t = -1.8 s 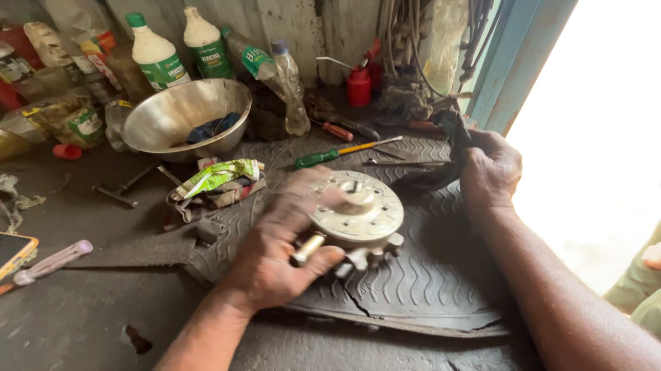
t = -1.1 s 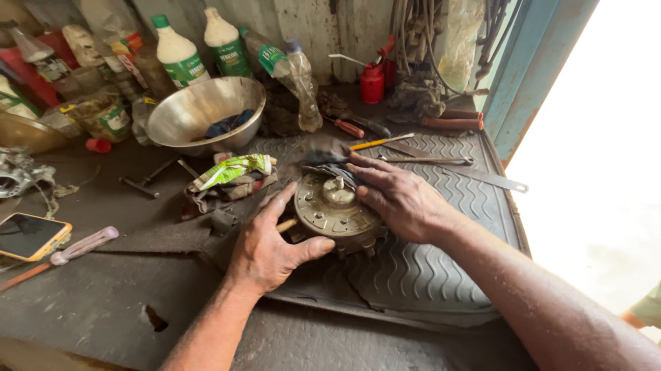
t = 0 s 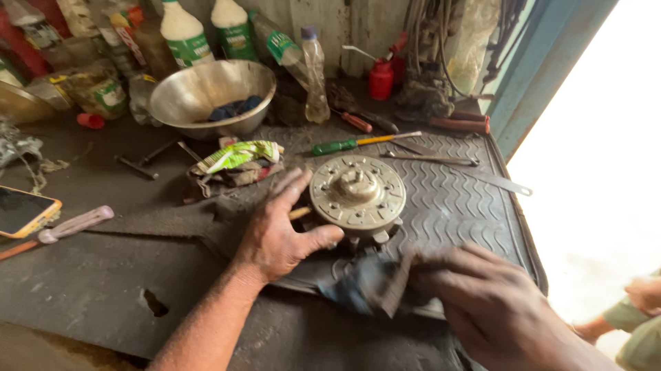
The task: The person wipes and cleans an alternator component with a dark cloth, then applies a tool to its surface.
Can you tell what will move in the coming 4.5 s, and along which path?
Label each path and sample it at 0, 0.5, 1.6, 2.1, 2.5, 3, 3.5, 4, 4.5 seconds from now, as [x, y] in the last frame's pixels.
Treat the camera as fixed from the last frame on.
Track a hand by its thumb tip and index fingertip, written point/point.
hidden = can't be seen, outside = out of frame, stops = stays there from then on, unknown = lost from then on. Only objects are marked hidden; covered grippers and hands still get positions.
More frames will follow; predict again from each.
round metal alternator component: [356, 196] [363, 195] [363, 195] [363, 195] [369, 196] [370, 197] [369, 199] stops
dark blue-grey cloth: [372, 284] [366, 279] [319, 250] [322, 259] [314, 267] stops
long flat steel blade: [467, 169] [467, 169] [457, 273] [633, 235] [490, 297] [526, 292] [547, 255] [564, 242] [561, 228]
small steel wrench: [430, 158] [432, 158] [426, 203] stops
left hand: [339, 234]/[303, 170] [341, 319]/[332, 310] [332, 270]/[302, 201] [324, 244]/[285, 189] [390, 261]/[352, 155] [386, 256]/[355, 162] [384, 255]/[355, 162] [373, 257]/[353, 159] [371, 259]/[359, 165]
right hand: [447, 314]/[412, 299] [471, 181]/[469, 168] [527, 335]/[507, 316] [593, 291]/[600, 263] [443, 224]/[446, 218] [437, 220]/[447, 220] [427, 208]/[431, 209] [427, 201]/[431, 203] [417, 193]/[418, 191]

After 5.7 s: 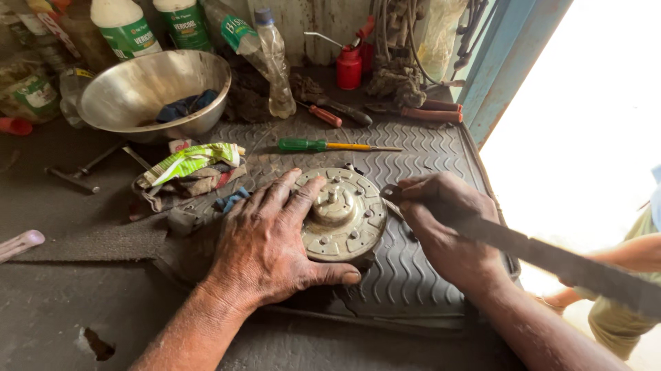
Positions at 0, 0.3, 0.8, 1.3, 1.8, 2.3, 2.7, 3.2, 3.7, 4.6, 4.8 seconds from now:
round metal alternator component: [337, 214] [338, 216] [338, 213] [334, 217] [326, 215] [328, 209] [328, 212] [326, 211] [326, 211] [335, 200] [335, 201]
dark blue-grey cloth: [232, 201] [232, 201] [232, 201] [232, 201] hidden hidden hidden [232, 207] [235, 166] stops
long flat steel blade: [532, 250] [528, 236] [529, 247] [526, 251] [519, 263] [512, 241] [518, 227] [511, 228] [498, 245] [507, 247] [506, 242]
left hand: [358, 284]/[321, 172] [357, 282]/[322, 175] [356, 284]/[321, 176] [347, 281]/[317, 173] [313, 284]/[318, 175] [321, 268]/[311, 173] [310, 274]/[309, 181] [223, 169]/[217, 168] [289, 229]/[259, 213] [332, 199]/[314, 140] [342, 198]/[327, 155]
right hand: [412, 201]/[408, 197] [405, 197]/[402, 189] [407, 201]/[406, 192] [395, 205]/[395, 194] [390, 208]/[387, 200] [380, 199]/[378, 189] [404, 193]/[399, 187] [392, 190]/[388, 186] [394, 197]/[389, 190] [401, 208]/[402, 199] [403, 206]/[403, 200]

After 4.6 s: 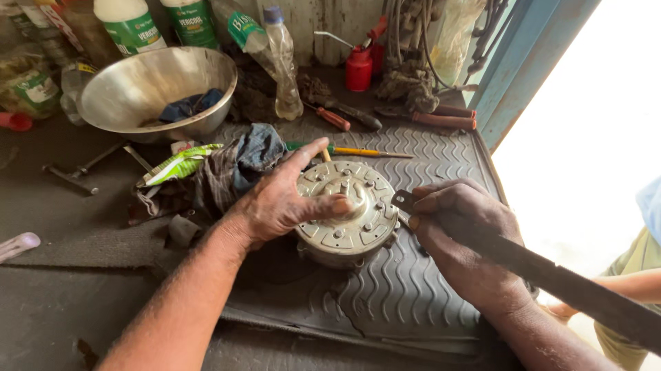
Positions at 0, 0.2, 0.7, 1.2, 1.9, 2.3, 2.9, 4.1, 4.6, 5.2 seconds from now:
long flat steel blade: [537, 271] [537, 265] [554, 297] [572, 237] [559, 245] [566, 266] [538, 260] [499, 283] [546, 289] [545, 266]
left hand: [344, 210]/[324, 144] [355, 209]/[337, 160] [358, 203]/[338, 167] [350, 201]/[338, 164] [348, 199]/[335, 162] [353, 200]/[332, 163] [357, 202]/[332, 164] [362, 202]/[328, 157] [371, 193]/[349, 165] [371, 196]/[352, 174]
right hand: [418, 221]/[419, 212] [420, 219]/[420, 213] [422, 238]/[426, 229] [427, 223]/[427, 216] [428, 228]/[429, 223] [432, 233]/[429, 231] [412, 219]/[406, 210] [412, 238]/[411, 227] [421, 229]/[415, 219] [429, 213]/[429, 203]

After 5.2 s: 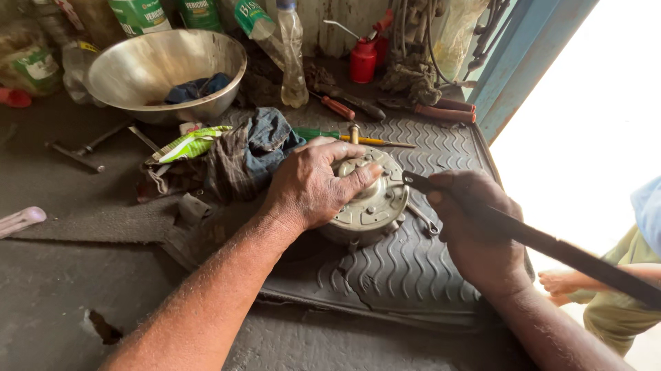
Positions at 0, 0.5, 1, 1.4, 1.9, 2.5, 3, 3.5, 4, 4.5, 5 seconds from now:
round metal alternator component: [362, 192] [362, 188] [365, 185] [365, 188] [364, 183] [359, 181] [358, 176] [359, 172] [362, 175] [355, 175] [362, 175]
long flat steel blade: [537, 239] [528, 248] [520, 279] [512, 296] [530, 273] [507, 303] [541, 265] [535, 275] [494, 297] [504, 327] [494, 312]
left hand: [379, 174]/[360, 154] [380, 172]/[358, 154] [378, 171]/[339, 147] [383, 173]/[326, 140] [379, 174]/[306, 154] [373, 168]/[298, 162] [356, 158]/[297, 163] [349, 157]/[304, 148] [335, 143]/[307, 146] [328, 144]/[306, 152] [358, 232]/[314, 134]
right hand: [433, 191]/[433, 183] [425, 206]/[425, 196] [421, 216]/[426, 205] [414, 229]/[411, 220] [428, 206]/[424, 195] [408, 227]/[411, 215] [438, 193]/[433, 183] [424, 197]/[419, 186] [402, 226]/[405, 214] [387, 239]/[395, 238] [404, 221]/[408, 211]

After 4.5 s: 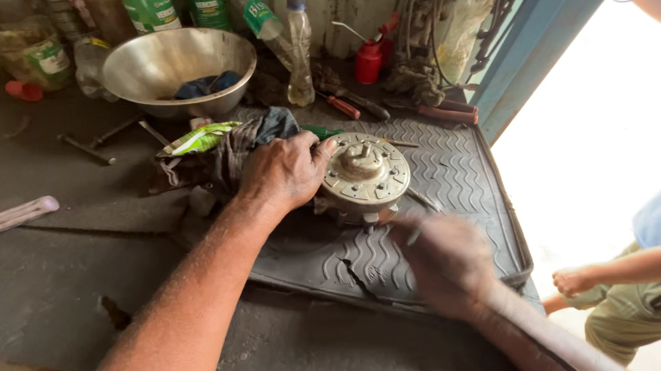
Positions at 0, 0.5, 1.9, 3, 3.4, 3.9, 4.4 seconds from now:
long flat steel blade: [506, 319] [497, 305] [526, 265] [531, 223] [579, 280] [579, 287] hidden
left hand: [337, 141]/[315, 148] [365, 226]/[324, 131] [370, 220]/[326, 142] [372, 220]/[320, 136] [376, 222]/[317, 135] [380, 215]/[318, 132] [383, 217]/[317, 140]
right hand: [393, 234]/[401, 233] [410, 216]/[415, 207] [455, 182]/[454, 158] [536, 135]/[536, 87] [430, 194]/[408, 164] [425, 185]/[409, 163] [423, 184]/[411, 158]

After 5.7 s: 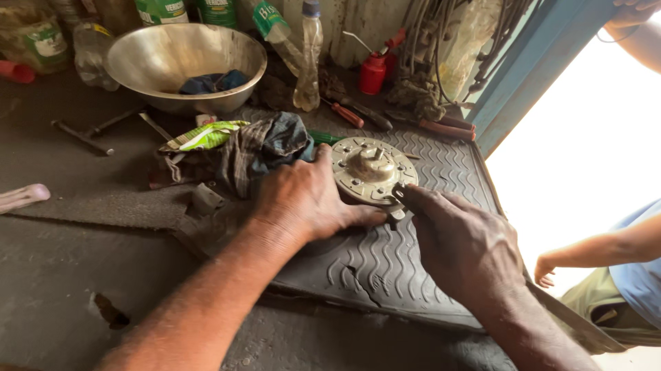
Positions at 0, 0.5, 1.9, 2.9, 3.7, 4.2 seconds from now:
long flat steel blade: [553, 304] [553, 284] [551, 258] [551, 268] [547, 274] [555, 265]
left hand: [383, 222]/[319, 152] [380, 221]/[317, 160] [375, 214]/[321, 161] [383, 213]/[324, 161] [386, 208]/[324, 160] [370, 204]/[324, 159]
right hand: [416, 211]/[408, 188] [426, 201]/[419, 176] [433, 204]/[416, 193] [420, 195]/[415, 177] [415, 214]/[402, 194] [448, 199]/[438, 185]

